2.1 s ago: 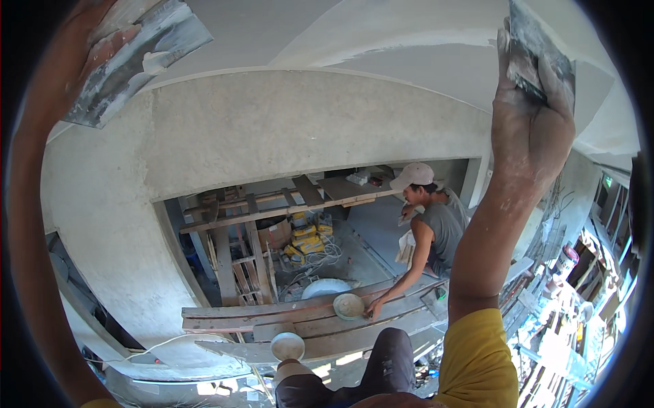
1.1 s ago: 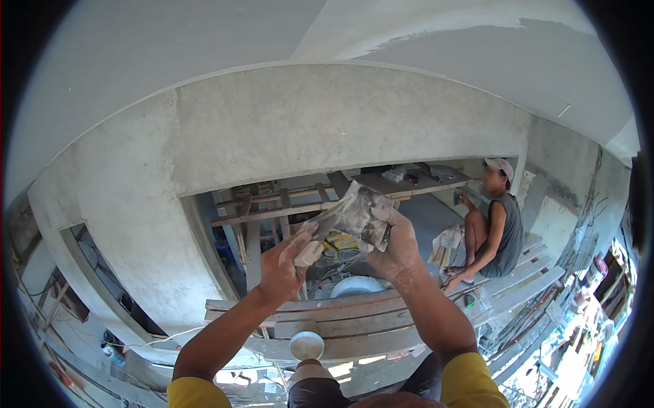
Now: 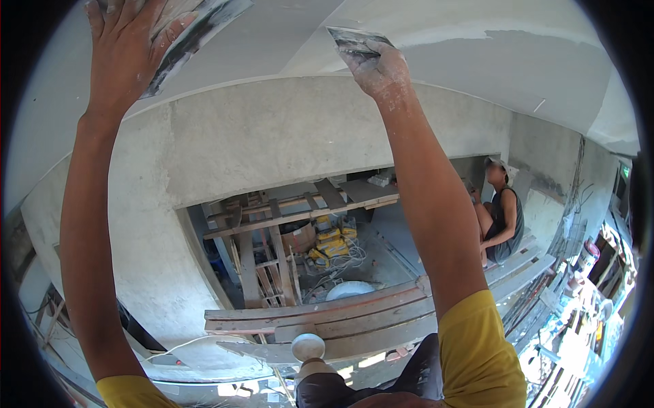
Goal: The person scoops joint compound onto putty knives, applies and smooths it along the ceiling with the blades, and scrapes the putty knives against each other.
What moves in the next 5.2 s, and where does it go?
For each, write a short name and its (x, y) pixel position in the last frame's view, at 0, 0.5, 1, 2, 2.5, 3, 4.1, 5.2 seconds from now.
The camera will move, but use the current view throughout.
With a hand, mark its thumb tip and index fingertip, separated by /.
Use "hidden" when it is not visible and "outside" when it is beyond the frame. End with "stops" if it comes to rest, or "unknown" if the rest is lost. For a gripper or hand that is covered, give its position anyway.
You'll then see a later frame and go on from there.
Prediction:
wide putty knife with wooden handle: (192, 36) (185, 30) (188, 29) (169, 26) (168, 29) (172, 31) (176, 31) hidden
small metal putty knife: (358, 44) (505, 9) (526, 10) (569, 18) (520, 19) (449, 49) (408, 27) (347, 229)
left hand: (176, 17)/outside (173, 23)/outside (168, 24)/outside (147, 32)/(142, 0) (145, 36)/(132, 14) (146, 37)/(137, 6) (159, 27)/outside unknown
right hand: (371, 42)/(362, 35) outside unknown

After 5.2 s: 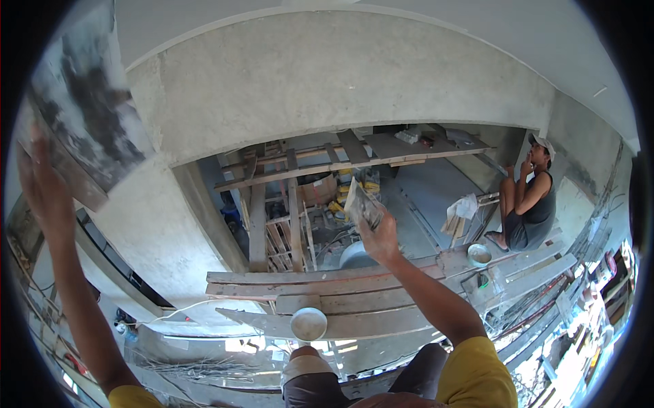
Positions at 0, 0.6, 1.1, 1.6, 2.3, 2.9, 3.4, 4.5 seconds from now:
wide putty knife with wooden handle: hidden (325, 318) (352, 331) (297, 356) (354, 360) (339, 357) (346, 362) (334, 351)
small metal putty knife: (362, 204) (359, 301) (369, 309) (393, 344) (384, 332) (355, 319) (351, 320) (348, 323)
light blue bowl of joint compound: (308, 323) (308, 323) (308, 323) (308, 323) (338, 320) (335, 317) (337, 321) (349, 317)
right hand: (365, 220)/(363, 204) (363, 308)/(355, 301) (373, 315)/(370, 309) (396, 344)/(396, 342) (386, 332)/(388, 329) (356, 317)/(357, 316) (353, 319)/(355, 319) (347, 322)/(346, 316)

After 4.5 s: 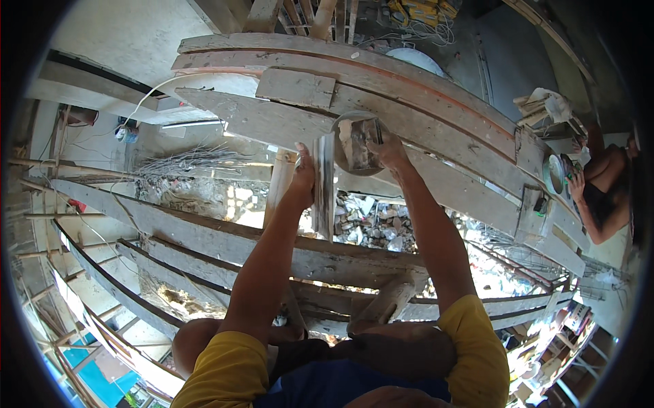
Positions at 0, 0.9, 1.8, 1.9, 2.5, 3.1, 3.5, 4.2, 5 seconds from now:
wide putty knife with wooden handle: (323, 186) (336, 169) (339, 149) (340, 147) (383, 168) (388, 150) outside outside (296, 44)
small metal putty knife: (363, 144) (397, 153) (418, 170) (418, 173) (432, 171) (459, 150) (483, 68) (452, 11) outside
left hand: (300, 145)/(322, 155) (311, 139)/(334, 141) (315, 128)/(317, 121) (318, 127)/(315, 119) (379, 186)/(378, 161) (363, 109)/(382, 110) outside outside (239, 5)/outside
right hand: (362, 143)/(365, 130) (411, 172)/(394, 155) (421, 170)/(418, 160) (426, 171)/(423, 159) (443, 170)/(434, 148) (462, 166)/(461, 141) (505, 28)/(465, 11) (469, 2)/outside (408, 24)/outside

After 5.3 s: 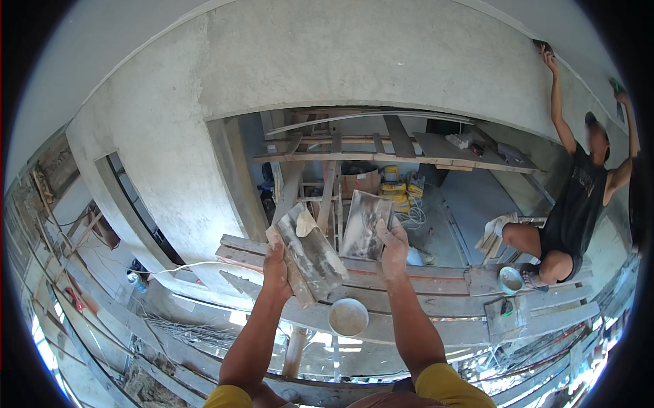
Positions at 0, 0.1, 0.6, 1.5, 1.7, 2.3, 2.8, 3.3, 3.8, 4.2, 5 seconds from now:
wide putty knife with wooden handle: (307, 255) (321, 261) (323, 256) (310, 271) (303, 258) (319, 259) (300, 271) (305, 321) (324, 360) (325, 358) (358, 355)
small metal putty knife: (366, 225) (352, 248) (365, 233) (334, 247) (350, 239) (369, 226) (353, 251) (415, 330) (411, 371) (404, 371) (405, 371)
light blue bowl of joint compound: (348, 317) (348, 317) (348, 317) (348, 317) (348, 317) (348, 317) (348, 317) (348, 317) (349, 316) (343, 316) (390, 318)
left hand: (281, 241)/(294, 235) (294, 241)/(300, 235) (294, 240)/(301, 232) (296, 249)/(312, 246) (279, 242)/(293, 236) (311, 272)/(313, 252) (281, 251)/(303, 251) (292, 288)/(303, 298) (329, 329)/(323, 339) (327, 330)/(321, 338) (361, 330)/(355, 337)
right hand: (377, 225)/(370, 214) (353, 238)/(343, 236) (370, 230)/(367, 225) (346, 261)/(330, 241) (363, 253)/(353, 232) (377, 231)/(368, 220) (367, 262)/(355, 247) (419, 330)/(417, 333) (413, 374)/(415, 377) (410, 375)/(410, 378) (408, 375)/(405, 379)

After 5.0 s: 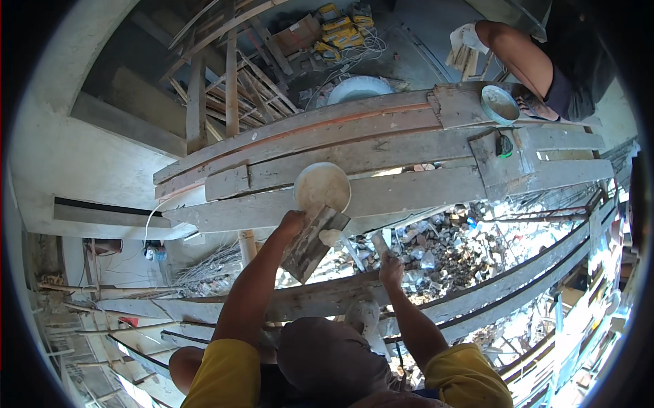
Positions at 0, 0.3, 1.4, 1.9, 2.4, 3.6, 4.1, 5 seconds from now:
wide putty knife with wooden handle: (313, 243) (328, 223) (372, 178) (351, 161) (359, 158) (394, 161) (502, 210) (490, 306)
small metal putty knife: (381, 247) (378, 248) (384, 255) (382, 257) (394, 279) (373, 317) (455, 307) (513, 358)
light blue bowl of joint compound: (322, 190) (342, 169) (434, 146) stops
left hand: (303, 210)/(303, 219) (320, 186)/(315, 197) (399, 153)/(388, 161) (377, 144)/(373, 148) (384, 134)/(375, 147) (407, 138)/(413, 155) (490, 194)/(498, 195) (533, 275)/(518, 308)
right hand: (385, 253)/(384, 258) (384, 253)/(383, 254) (381, 265)/(388, 259) (386, 269)/(390, 260) (389, 287)/(400, 279) (364, 318)/(353, 317) (444, 321)/(448, 309) (466, 363)/(514, 348)

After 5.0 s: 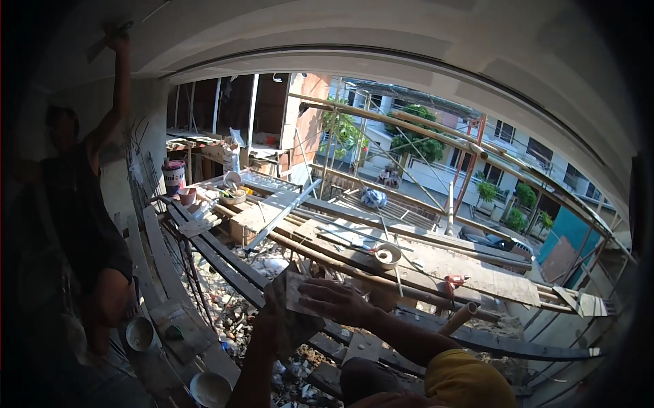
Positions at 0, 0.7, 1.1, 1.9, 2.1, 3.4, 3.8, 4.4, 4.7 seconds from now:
wide putty knife with wooden handle: (289, 311) (320, 284) (283, 285) (302, 284) (306, 285) (333, 300) (363, 303) (363, 311) (362, 312)
small metal putty knife: (305, 294) (368, 245) (497, 46) (494, 23) (500, 9) hidden hidden hidden hidden
left hand: (265, 297)/(282, 296) (313, 306)/(311, 291) (278, 300)/(272, 284) (292, 301)/(289, 286) (298, 305)/(292, 285) (323, 315)/(320, 295) (352, 321)/(347, 298) (352, 324)/(347, 302) (353, 326)/(349, 305)
right hand: (317, 308)/(301, 299) (380, 244)/(381, 249) (498, 43)/(487, 32) (508, 25)/(494, 17) (515, 8)/outside unknown

